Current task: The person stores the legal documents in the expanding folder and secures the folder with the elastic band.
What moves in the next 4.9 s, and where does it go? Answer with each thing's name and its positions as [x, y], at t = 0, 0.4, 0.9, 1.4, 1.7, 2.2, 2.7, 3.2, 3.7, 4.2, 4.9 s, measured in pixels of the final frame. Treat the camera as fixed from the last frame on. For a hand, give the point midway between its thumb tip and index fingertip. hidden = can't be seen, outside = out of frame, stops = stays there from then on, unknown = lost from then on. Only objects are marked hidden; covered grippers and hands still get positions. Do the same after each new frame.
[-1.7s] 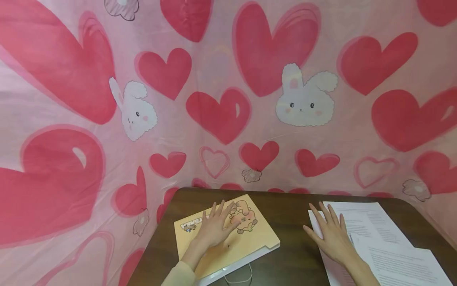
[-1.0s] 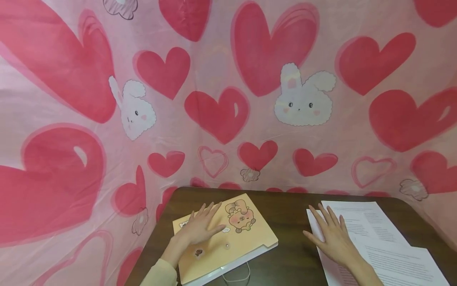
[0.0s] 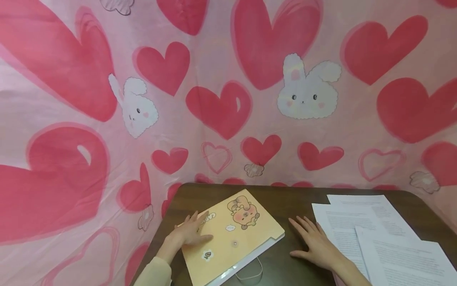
yellow expanding folder: [228, 236] [229, 240] [229, 241] [229, 241] [231, 242] [235, 243] [237, 245] [239, 245] [242, 245] [245, 245] [247, 246]
left hand: [212, 226] [214, 238] [213, 240] [214, 242] [214, 243] [222, 250] [224, 255] [219, 235] [219, 222] [225, 222] [257, 216]
right hand: [290, 239] [288, 245] [288, 247] [287, 248] [287, 248] [287, 247] [287, 248] [287, 249] [286, 250] [287, 251] [282, 269]

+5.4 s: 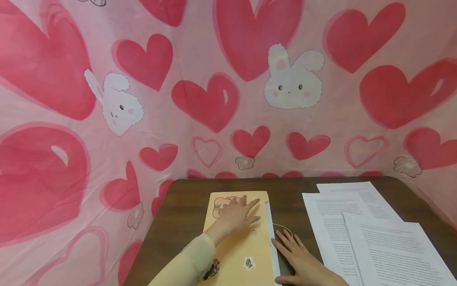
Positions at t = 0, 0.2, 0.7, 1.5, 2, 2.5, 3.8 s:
left hand: [260, 210] [260, 209] [268, 210] [266, 202] [263, 205] [264, 206] [259, 199]

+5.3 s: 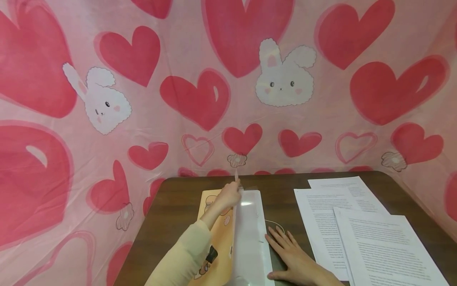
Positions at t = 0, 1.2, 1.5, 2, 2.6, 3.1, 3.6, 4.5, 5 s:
left hand: [238, 187] [224, 180] [220, 180] [214, 180] [210, 182] stops
right hand: [266, 258] [266, 258] [266, 258] [265, 258] [266, 258] [265, 258] [265, 259] [274, 247] [291, 236]

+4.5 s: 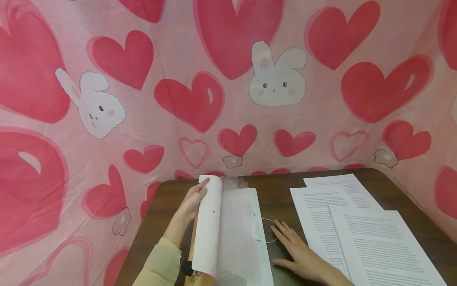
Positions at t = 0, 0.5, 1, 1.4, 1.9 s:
right hand: [272, 246] [288, 235] [307, 231] [326, 232] [351, 235]

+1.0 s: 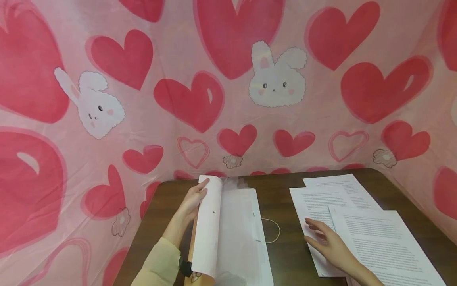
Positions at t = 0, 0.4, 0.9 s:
right hand: [306, 231] [325, 232] [350, 235]

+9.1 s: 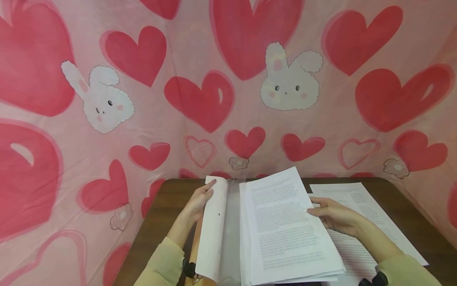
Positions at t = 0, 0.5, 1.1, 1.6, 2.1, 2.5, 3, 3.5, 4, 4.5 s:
stack of printed documents: [287, 228] [281, 224] [267, 225] [260, 225] [258, 225] [250, 226] [246, 227] [243, 229] [239, 232] [236, 235]
right hand: [304, 208] [303, 205] [288, 208] [282, 210] [279, 209] [271, 211] [266, 214] [260, 217] [253, 221] [248, 228]

